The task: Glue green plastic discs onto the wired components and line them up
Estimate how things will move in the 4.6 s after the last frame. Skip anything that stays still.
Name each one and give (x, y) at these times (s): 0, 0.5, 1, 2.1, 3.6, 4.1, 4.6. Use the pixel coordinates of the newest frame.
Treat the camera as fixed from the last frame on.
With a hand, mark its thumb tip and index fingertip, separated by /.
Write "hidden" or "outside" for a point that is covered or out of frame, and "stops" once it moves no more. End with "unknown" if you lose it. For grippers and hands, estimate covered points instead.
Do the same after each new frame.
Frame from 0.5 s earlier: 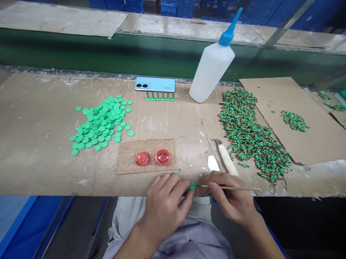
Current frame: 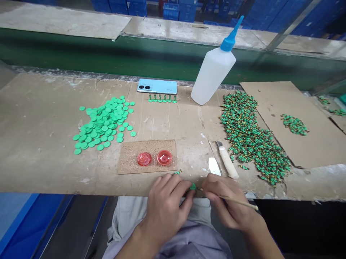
thin wooden glue brush: (227, 199) (226, 194) (224, 196) (188, 149) (236, 188) (226, 186) (224, 189)
right hand: (208, 191)/(205, 198) (207, 189)/(202, 193) (206, 188)/(202, 196) (175, 153)/(181, 166) (216, 186)/(212, 192) (209, 184)/(206, 191) (205, 185)/(203, 192)

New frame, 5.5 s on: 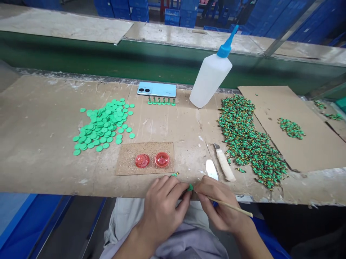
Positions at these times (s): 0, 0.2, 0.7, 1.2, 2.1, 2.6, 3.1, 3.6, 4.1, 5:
thin wooden glue brush: (224, 204) (224, 203) (252, 190) (234, 190) (224, 180) (217, 178) (216, 178) (213, 178) (212, 179) (228, 192)
small green, yellow and black component: (175, 175) (175, 175) (176, 174) (176, 180) (181, 207) (183, 220) (179, 217) (181, 221) (181, 228) (178, 187)
left hand: (187, 189)/(189, 190) (187, 190)/(189, 190) (174, 184)/(179, 180) (171, 184)/(176, 183) (183, 210)/(183, 205) (188, 231)/(186, 221) (181, 222)/(182, 215) (191, 236)/(184, 222) (192, 241)/(185, 228) (178, 191)/(181, 188)
right hand: (202, 195)/(194, 195) (202, 193)/(194, 194) (226, 181)/(220, 179) (220, 179)/(216, 166) (219, 183)/(220, 178) (212, 183)/(209, 178) (213, 181)/(223, 184) (210, 183)/(209, 180) (208, 182)/(206, 177) (220, 185)/(224, 174)

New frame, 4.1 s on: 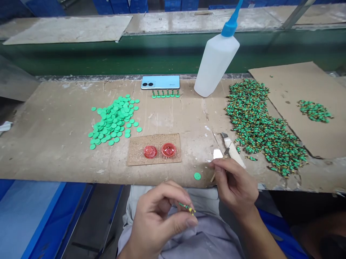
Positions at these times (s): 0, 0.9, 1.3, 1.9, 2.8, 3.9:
thin wooden glue brush: (219, 166) (235, 179) (213, 183) (206, 186) (231, 175) (259, 188)
green plastic disc: (197, 176) (197, 176) (197, 176) (196, 178) (199, 176) (211, 168)
small green, yellow and black component: (188, 209) (185, 175) (185, 177) (183, 182) (194, 179) (204, 173)
left hand: (198, 218)/(191, 207) (185, 178)/(188, 176) (185, 178)/(188, 177) (183, 183)/(182, 183) (192, 181)/(199, 176) (209, 173)/(215, 171)
right hand: (216, 170)/(212, 164) (228, 172)/(231, 160) (202, 180)/(204, 171) (201, 183)/(195, 175) (226, 180)/(225, 166) (251, 186)/(265, 174)

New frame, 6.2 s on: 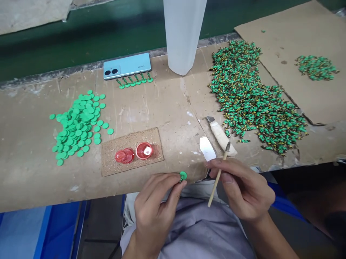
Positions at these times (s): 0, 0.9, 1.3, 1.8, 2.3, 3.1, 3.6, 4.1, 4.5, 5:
thin wooden glue brush: (219, 175) (222, 173) (222, 174) (215, 175) (189, 182) (218, 177) (215, 170) (212, 172) (210, 172) (210, 180)
left hand: (180, 184)/(184, 183) (178, 184)/(183, 181) (181, 183)/(186, 180) (180, 181)/(186, 178) (178, 181)/(183, 182) (176, 185)/(184, 186) (176, 185)/(183, 186) (172, 184)/(182, 185) stops
right hand: (220, 176)/(214, 164) (225, 174)/(214, 165) (226, 174)/(215, 166) (217, 174)/(208, 164) (191, 179)/(182, 172) (218, 178)/(217, 171) (209, 175)/(223, 169) (209, 177)/(207, 183) (202, 179)/(199, 182) (197, 184)/(193, 185)

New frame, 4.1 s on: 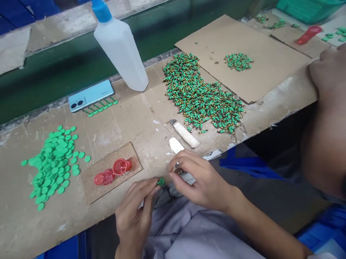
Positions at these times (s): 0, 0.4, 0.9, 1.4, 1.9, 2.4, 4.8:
thin wooden glue brush: (175, 168) (177, 169) (178, 175) (176, 177) (171, 183) (182, 176) hidden
right hand: (174, 173)/(172, 178) (171, 176)/(170, 179) (168, 182)/(165, 184) (165, 183)/(163, 187) (160, 186)/(161, 191) (168, 181)/(169, 185) unknown

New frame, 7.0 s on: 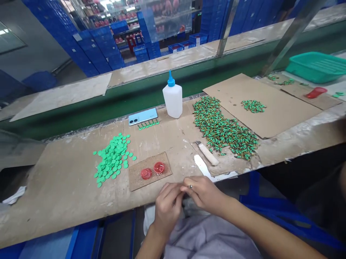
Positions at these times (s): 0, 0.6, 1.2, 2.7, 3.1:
thin wooden glue brush: (187, 188) (201, 181) stops
right hand: (183, 188)/(189, 196) (196, 180)/(195, 193) (196, 179)/(195, 193) (197, 181)/(196, 193) (195, 180)/(192, 190)

